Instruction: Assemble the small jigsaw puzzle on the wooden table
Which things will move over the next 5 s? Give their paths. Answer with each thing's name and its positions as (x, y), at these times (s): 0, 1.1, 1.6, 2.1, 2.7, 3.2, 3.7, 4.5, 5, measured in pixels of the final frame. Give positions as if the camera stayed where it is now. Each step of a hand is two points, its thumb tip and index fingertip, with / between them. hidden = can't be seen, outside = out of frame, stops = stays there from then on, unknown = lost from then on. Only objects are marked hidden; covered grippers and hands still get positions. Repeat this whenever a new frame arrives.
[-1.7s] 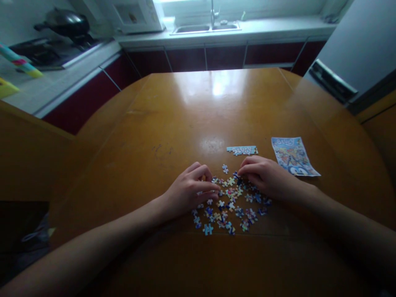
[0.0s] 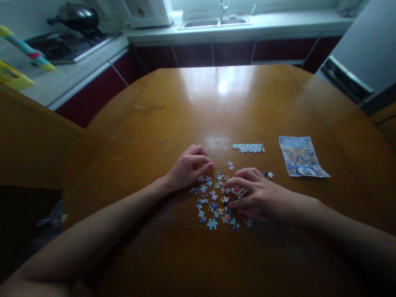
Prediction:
left hand: (213, 165)/(213, 168) (212, 164)/(213, 168) (212, 165)/(212, 168) (212, 165)/(212, 168) (204, 224)/(204, 219) unknown
right hand: (239, 213)/(231, 213) (244, 223)/(232, 227) (241, 202)/(232, 203) (259, 156)/(252, 153) (262, 156)/(255, 152) stops

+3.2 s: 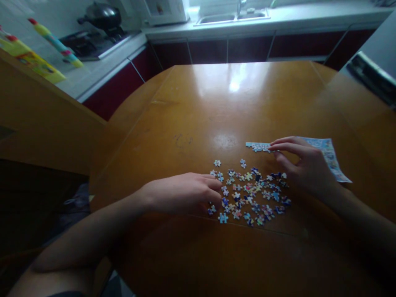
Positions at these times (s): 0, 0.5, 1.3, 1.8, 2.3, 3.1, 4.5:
right hand: (277, 154)/(269, 152) (277, 154)/(270, 152) (277, 154)/(270, 152) (279, 152)/(271, 150) (277, 153)/(271, 151) (277, 153)/(270, 152) (271, 150)/(262, 145)

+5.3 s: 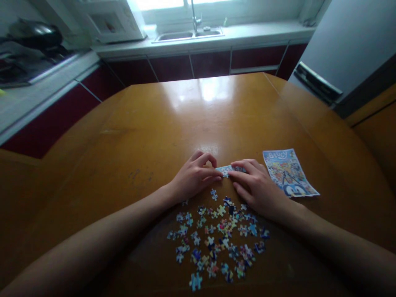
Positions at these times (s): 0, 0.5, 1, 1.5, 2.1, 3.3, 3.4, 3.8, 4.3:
left hand: (221, 178)/(224, 177) (215, 174)/(217, 176) (215, 172)/(219, 173) (218, 179)/(227, 176) (214, 171)/(223, 168) (216, 173)/(225, 167) (216, 172)/(224, 166) (216, 171)/(224, 165) (215, 170)/(222, 162)
right hand: (237, 183)/(227, 176) (237, 183)/(226, 176) (249, 171)/(239, 166) (244, 180)/(237, 177) (228, 190)/(230, 167) (237, 183)/(235, 171) (236, 185)/(234, 170) (243, 175)/(236, 164) (257, 164)/(250, 162)

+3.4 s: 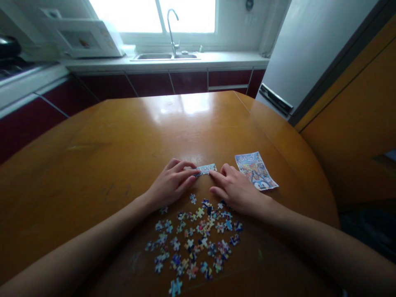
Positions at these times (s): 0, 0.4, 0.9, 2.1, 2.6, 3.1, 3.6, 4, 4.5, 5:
pale green and white jigsaw piece: (163, 210) (163, 210) (163, 210) (163, 210) (176, 204) (189, 198) (203, 192) stops
left hand: (193, 178)/(202, 173) (193, 177)/(201, 172) (193, 177)/(199, 169) (184, 167)/(186, 165) (161, 210)/(162, 209) (185, 195)/(185, 198) (201, 197)/(199, 188) (199, 194)/(199, 191) (200, 197)/(199, 191) (201, 198)/(200, 193)
right hand: (212, 188)/(210, 175) (218, 179)/(212, 169) (228, 167)/(223, 166) (221, 180)/(218, 183) (217, 186)/(214, 189) (209, 194)/(206, 194) (204, 194)/(207, 194) (202, 199)/(207, 189) (205, 196)/(206, 187) (209, 198)/(204, 195)

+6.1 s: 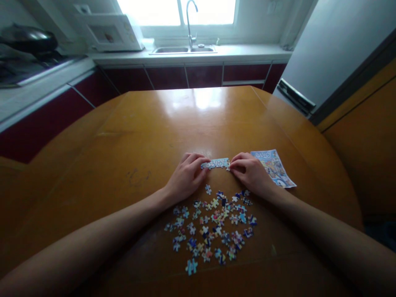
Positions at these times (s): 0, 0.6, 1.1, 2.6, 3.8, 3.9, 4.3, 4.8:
right hand: (232, 168)/(229, 172) (233, 169)/(227, 171) (235, 166)/(228, 168) (240, 168)/(227, 168) (239, 167)/(228, 166) (239, 167)/(228, 167) (238, 167)/(228, 167) (239, 167)/(227, 164)

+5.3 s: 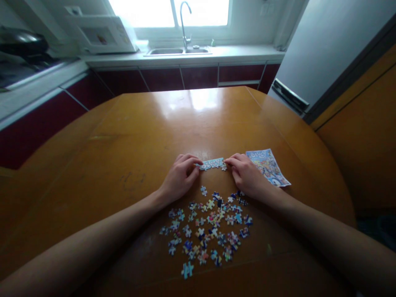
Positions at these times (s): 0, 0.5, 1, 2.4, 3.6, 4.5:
left hand: (199, 167)/(204, 166) (199, 167)/(204, 167) (198, 167)/(203, 166) (179, 181)/(181, 184) (184, 224)/(173, 218) (178, 205)/(175, 204)

